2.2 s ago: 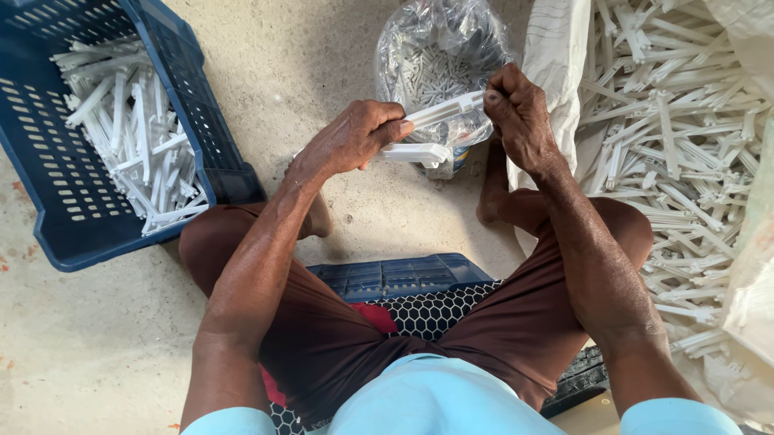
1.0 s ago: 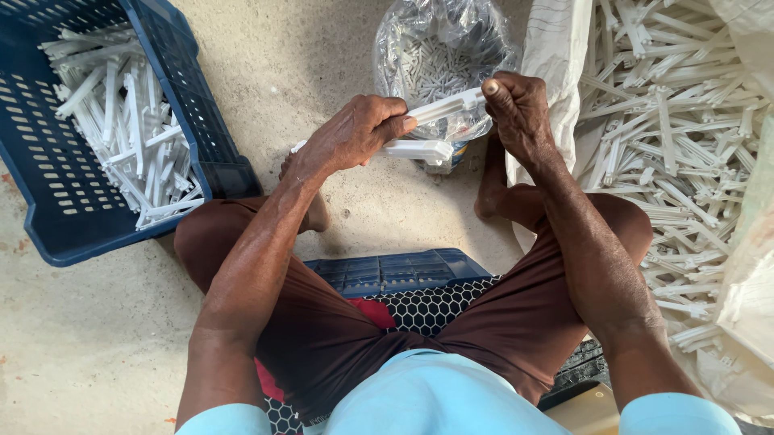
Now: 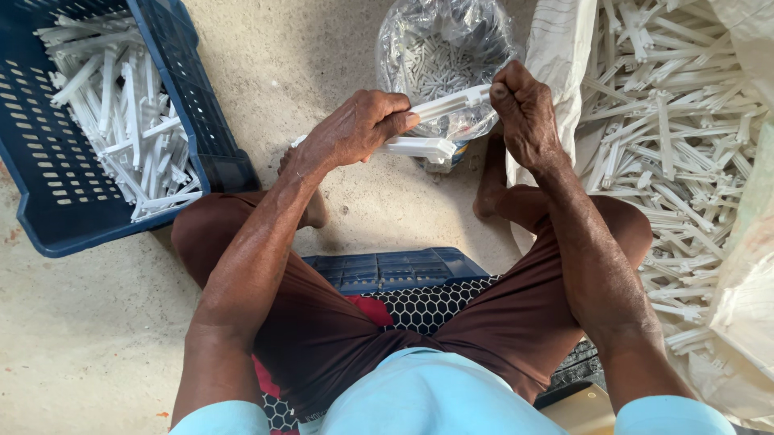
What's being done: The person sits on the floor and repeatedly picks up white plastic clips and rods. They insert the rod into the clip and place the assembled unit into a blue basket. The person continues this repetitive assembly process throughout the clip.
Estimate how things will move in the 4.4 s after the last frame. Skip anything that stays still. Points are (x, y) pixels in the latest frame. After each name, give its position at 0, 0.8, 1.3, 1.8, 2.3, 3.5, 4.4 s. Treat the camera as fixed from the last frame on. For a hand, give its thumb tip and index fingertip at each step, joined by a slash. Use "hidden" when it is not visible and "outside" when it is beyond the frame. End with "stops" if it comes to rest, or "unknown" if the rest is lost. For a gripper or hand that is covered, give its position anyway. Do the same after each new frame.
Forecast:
white plastic rod with clip end: (411, 115) (408, 111) (408, 110) (406, 109) (407, 104) (84, 80) hidden
white plastic rod with clip end: (392, 145) (389, 144) (391, 145) (390, 142) (391, 139) (444, 101) (384, 97)
left hand: (416, 123)/(405, 135) (415, 121)/(401, 132) (414, 120)/(400, 127) (411, 117)/(395, 130) (412, 114)/(399, 120) (134, 12)/outside (404, 85)/(404, 75)
right hand: (496, 84)/(498, 105) (487, 77)/(486, 104) (490, 73)/(496, 114) (480, 84)/(488, 108) (483, 70)/(492, 110) (505, 90)/(499, 104) (488, 98)/(489, 92)

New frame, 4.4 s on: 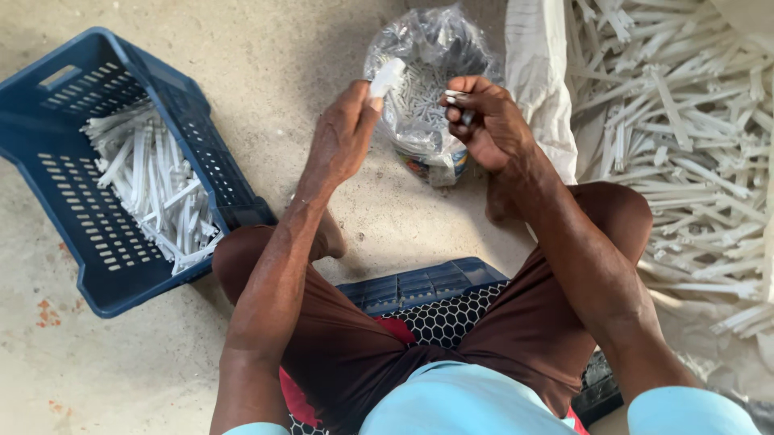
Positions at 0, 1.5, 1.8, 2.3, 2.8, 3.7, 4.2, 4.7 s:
white plastic rod with clip end: (363, 111) (360, 126) stops
left hand: (378, 97)/(378, 89) (404, 109)/(398, 107) (407, 113)/(401, 114) (404, 112)/(400, 114) (405, 115)/(399, 112) stops
right hand: (457, 92)/(457, 87) (453, 86)/(461, 90) (452, 78)/(457, 99) (452, 83)/(457, 94) (452, 84)/(461, 113) stops

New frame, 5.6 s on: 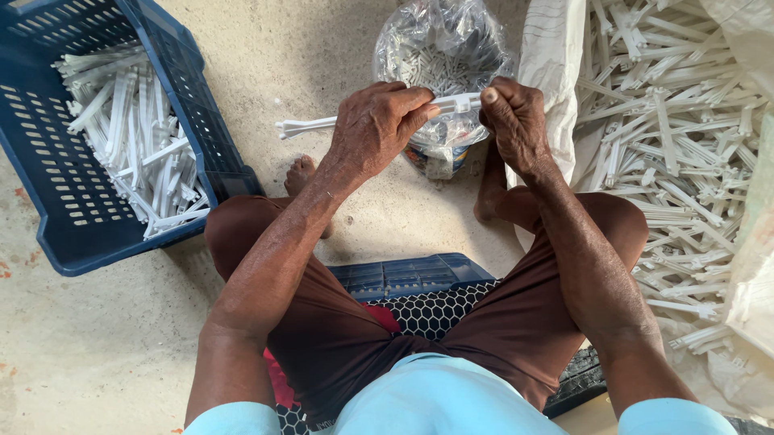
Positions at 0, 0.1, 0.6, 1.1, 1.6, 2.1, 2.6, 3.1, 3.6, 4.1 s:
white plastic rod with clip end: (380, 115) (381, 115) (379, 115) (376, 114) (376, 114) (378, 113) (376, 111) (374, 113) (374, 109) (217, 41)
left hand: (438, 115)/(425, 107) (438, 114)/(427, 105) (438, 115)/(425, 106) (438, 113)/(426, 103) (439, 113)/(426, 105) (436, 112)/(424, 106) (434, 108)/(423, 104) (439, 112)/(425, 105) (437, 107)/(424, 100) (259, 46)/(246, 21)
right hand: (486, 92)/(490, 120) (494, 87)/(488, 115) (485, 89)/(483, 115) (483, 90)/(486, 118) (482, 90)/(486, 112) (480, 91)/(488, 106) (481, 86)/(487, 100) (481, 81)/(481, 114) (482, 72)/(478, 113) (546, 84)/(537, 89)

